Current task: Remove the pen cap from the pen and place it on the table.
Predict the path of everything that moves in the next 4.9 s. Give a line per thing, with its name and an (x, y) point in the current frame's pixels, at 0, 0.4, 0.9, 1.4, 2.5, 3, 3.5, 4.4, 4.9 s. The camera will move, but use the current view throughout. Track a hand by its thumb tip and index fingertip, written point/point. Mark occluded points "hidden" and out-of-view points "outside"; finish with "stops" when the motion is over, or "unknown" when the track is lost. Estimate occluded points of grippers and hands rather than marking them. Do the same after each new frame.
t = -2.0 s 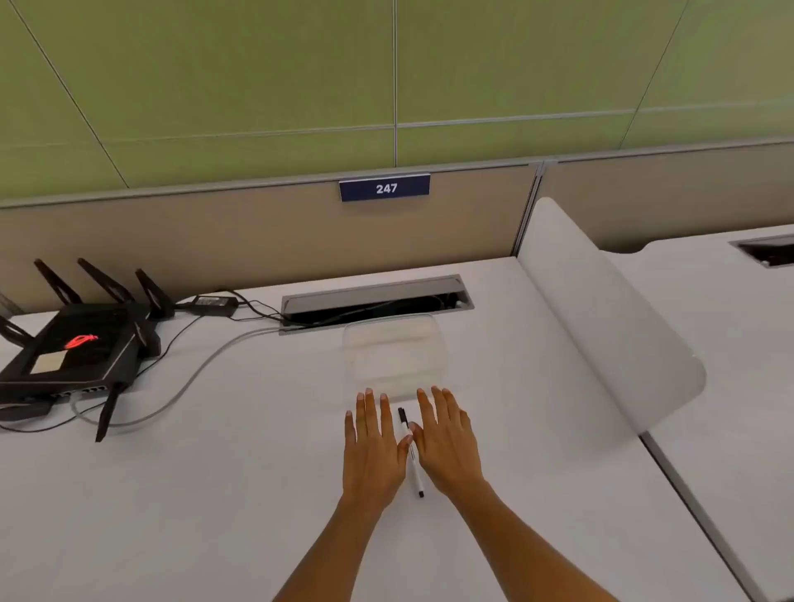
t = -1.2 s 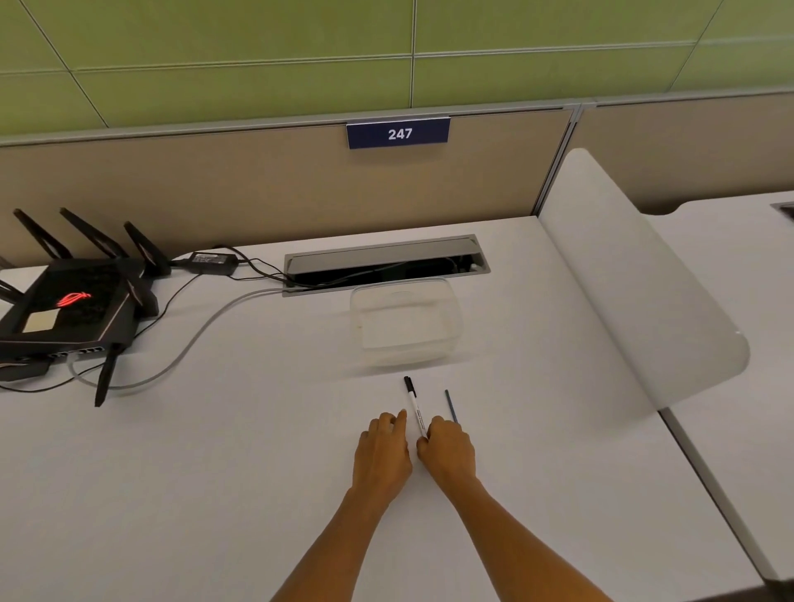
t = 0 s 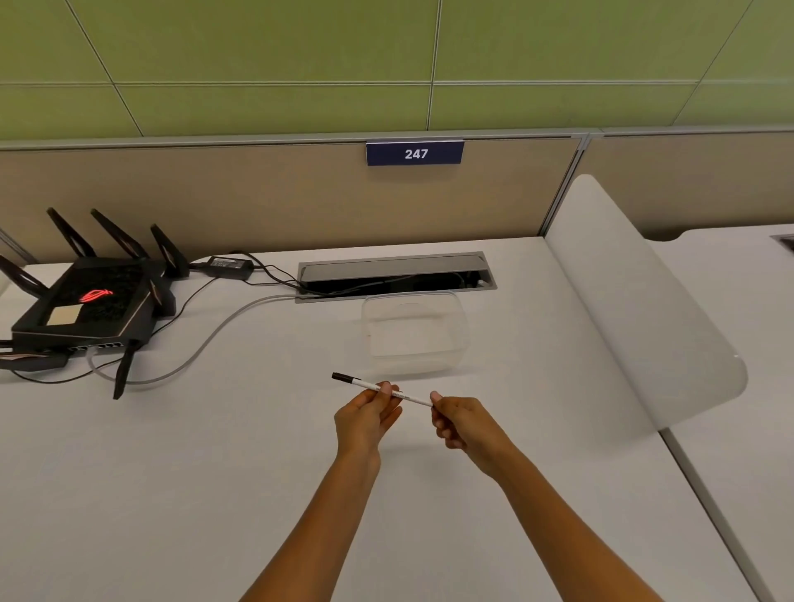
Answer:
white pen barrel with black tip: (381, 390) (381, 381) (388, 382) (384, 387) (388, 395) (392, 396) (393, 398) (392, 395) (352, 389)
small black pen cap: hidden hidden hidden (443, 395) hidden (452, 404) (451, 405) (470, 388) (479, 379)
left hand: (389, 388)/(390, 388) (389, 379)/(391, 380) (396, 378)/(398, 379) (392, 382)/(393, 383) (395, 388)/(397, 390) (398, 391)/(401, 392) (400, 393)/(402, 395) (401, 391)/(402, 393) (359, 381)/(362, 383)
right hand: (431, 392)/(432, 422) (438, 385)/(435, 404) (447, 385)/(441, 404) (447, 383)/(437, 410) (447, 391)/(442, 407) (453, 390)/(445, 415) (453, 393)/(445, 416) (447, 394)/(443, 411) (493, 386)/(491, 385)

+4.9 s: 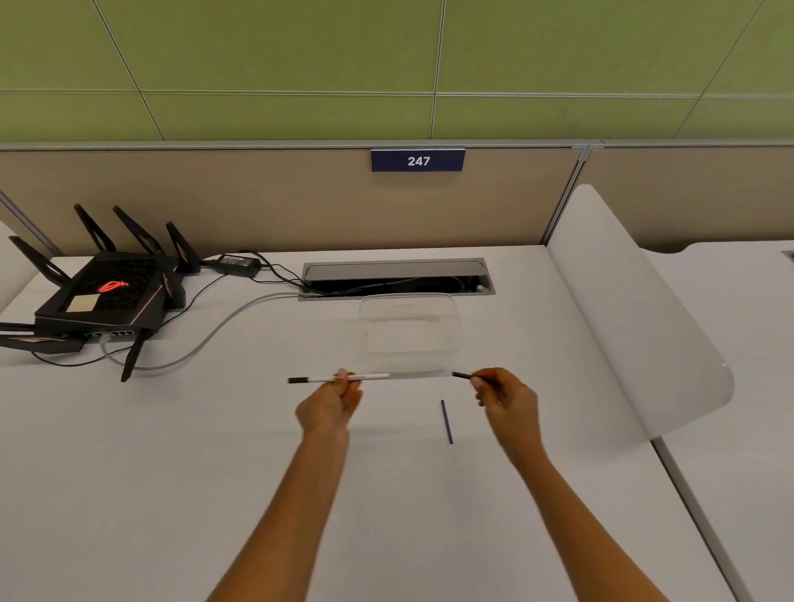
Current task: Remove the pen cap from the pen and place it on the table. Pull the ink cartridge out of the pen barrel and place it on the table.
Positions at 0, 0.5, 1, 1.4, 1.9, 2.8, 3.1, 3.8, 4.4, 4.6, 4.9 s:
white pen barrel with black tip: (340, 379) (349, 382) (360, 379) (366, 381) (393, 394) (400, 401) (402, 380) (411, 346) (381, 395) (377, 399) (360, 402)
small black pen cap: (464, 376) (489, 409) (489, 417) stops
blue ink cartridge: hidden hidden hidden hidden hidden hidden (391, 409) (390, 384) stops
left hand: (348, 372)/(351, 375) (358, 377)/(359, 382) (367, 375)/(369, 380) (375, 381)/(374, 382) (393, 392)/(394, 387) (387, 454)/(361, 426) (385, 452)/(360, 426) (385, 449)/(360, 424) (385, 404)/(380, 395) (379, 398)/(375, 394) (359, 396)/(356, 396)
right hand: (478, 383)/(476, 382) (497, 412)/(497, 408) (500, 425)/(497, 421) (493, 417)/(497, 408) (398, 407)/(396, 402) (396, 411)/(396, 409) (394, 398)/(394, 390) (395, 370)/(396, 363) (395, 417)/(394, 412) (393, 419)/(393, 414) (382, 412)/(388, 403)

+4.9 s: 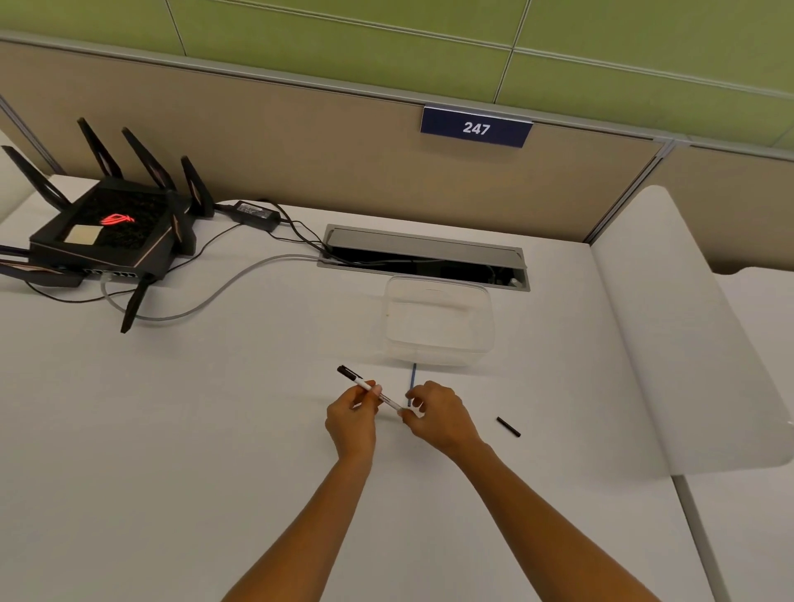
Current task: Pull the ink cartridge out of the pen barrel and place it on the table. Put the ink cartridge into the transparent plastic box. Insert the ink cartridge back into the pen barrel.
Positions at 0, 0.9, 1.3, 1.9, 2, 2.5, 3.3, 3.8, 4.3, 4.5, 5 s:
white pen barrel with black tip: (377, 393) (347, 384) (354, 375) (355, 373) (356, 371) (360, 371) (379, 396) (378, 404) (385, 390) (388, 389) (392, 390)
blue ink cartridge: (413, 379) (412, 393) (416, 354) (402, 326) stops
left hand: (377, 389)/(374, 387) (350, 380)/(347, 379) (358, 372)/(354, 372) (354, 368)/(353, 369) (355, 367)/(354, 368) (361, 367)/(359, 369) (379, 394)/(379, 394) (378, 402)/(379, 401) (383, 388)/(385, 390) (388, 386)/(389, 389) (392, 387)/(393, 390)
right hand: (399, 408)/(406, 397) (417, 401)/(421, 404) (416, 350)/(417, 354) (401, 321)/(408, 325) (401, 323)/(407, 324) (408, 306)/(416, 312) (466, 423)/(471, 429) (466, 434)/(466, 434) (467, 426)/(461, 418) (470, 426)/(462, 417) (475, 423)/(467, 415)

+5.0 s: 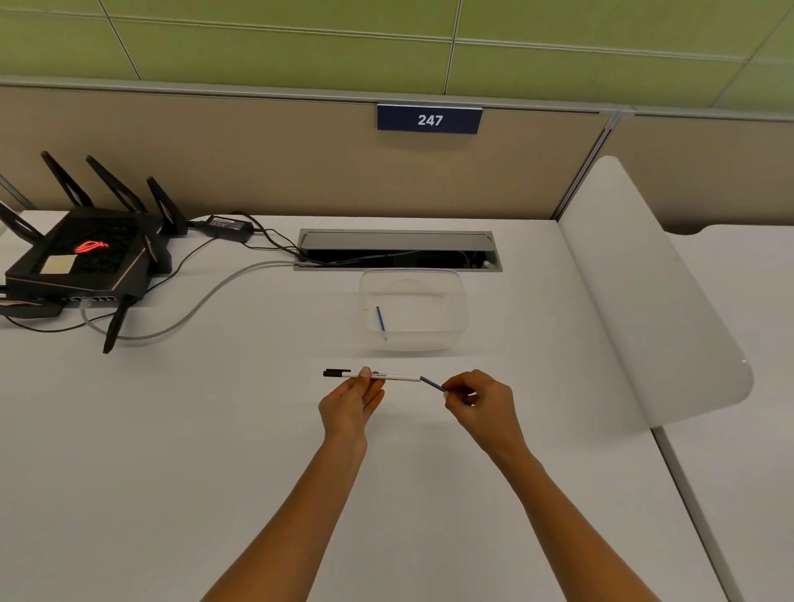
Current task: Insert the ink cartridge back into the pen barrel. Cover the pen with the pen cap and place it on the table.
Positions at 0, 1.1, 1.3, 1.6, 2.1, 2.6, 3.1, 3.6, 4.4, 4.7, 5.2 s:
white pen barrel with black tip: (371, 376) (390, 383) (389, 381) (384, 377) (382, 371) (382, 365) (380, 369) (376, 369) (384, 364) (380, 368) (376, 371)
small black pen cap: (493, 400) (493, 400) (493, 400) (493, 400) (492, 395) (444, 358) (443, 367) (439, 372) (436, 373) (435, 374) (432, 382)
left hand: (370, 373)/(373, 376) (387, 384)/(392, 388) (385, 380)/(389, 385) (380, 376)/(385, 379) (379, 371)/(383, 373) (379, 364)/(382, 368) (379, 369)/(381, 372) (373, 367)/(377, 369) (380, 362)/(383, 361) (376, 365)/(380, 364) (374, 369)/(376, 368)
right hand: (452, 397)/(443, 390) (426, 371)/(428, 364) (464, 362)/(460, 358) (510, 393)/(505, 387) (505, 409)/(500, 405) (457, 374)/(452, 365) (455, 379)/(449, 371) (453, 379)/(446, 373) (442, 371)/(439, 367) (444, 368)/(438, 368) (439, 379)/(432, 376)

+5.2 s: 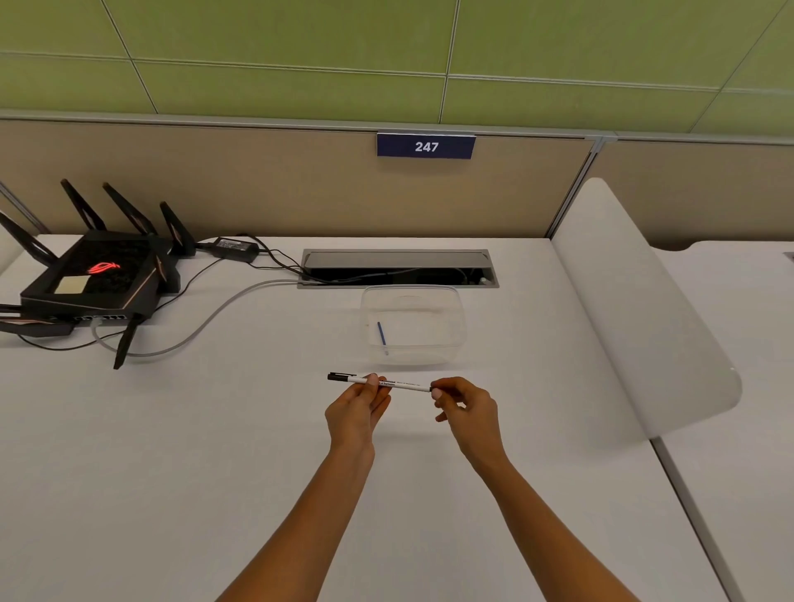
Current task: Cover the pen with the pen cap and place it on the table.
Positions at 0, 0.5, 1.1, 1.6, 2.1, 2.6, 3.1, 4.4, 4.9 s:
white pen barrel with black tip: (378, 382) (378, 383) (372, 391) (375, 394) (383, 384) (405, 382) (406, 380) (426, 400) (425, 412)
small black pen cap: (432, 390) (433, 391) (430, 400) (435, 396) (440, 393) (461, 383) (461, 377) (444, 450) (429, 457)
left hand: (376, 380)/(378, 380) (376, 380)/(380, 381) (370, 388)/(373, 388) (373, 390)/(375, 389) (379, 380)/(382, 379) (397, 381)/(398, 379) (401, 380)/(401, 379) (423, 398)/(417, 392) (419, 409)/(418, 405)
right hand: (439, 389)/(432, 386) (441, 389)/(433, 394) (437, 395)/(430, 397) (436, 402)/(430, 400) (446, 390)/(437, 393) (449, 385)/(462, 380) (447, 379)/(460, 375) (433, 406)/(426, 401) (427, 412)/(426, 413)

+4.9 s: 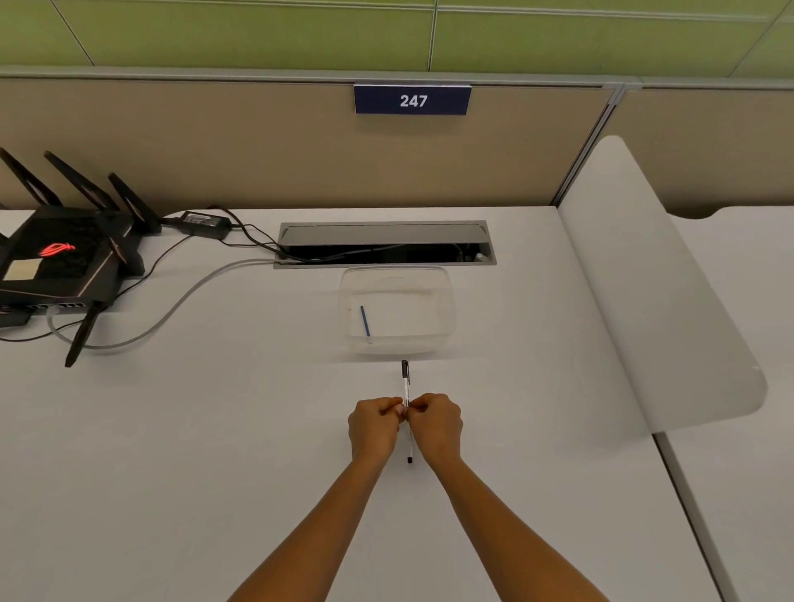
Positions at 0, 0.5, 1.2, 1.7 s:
left hand: (400, 407)/(400, 401) (395, 413)/(395, 405) (390, 416)/(391, 408) (393, 412)/(379, 391)
right hand: (410, 409)/(409, 408) (407, 422)/(404, 425) (404, 421)/(404, 429) (404, 408)/(405, 403)

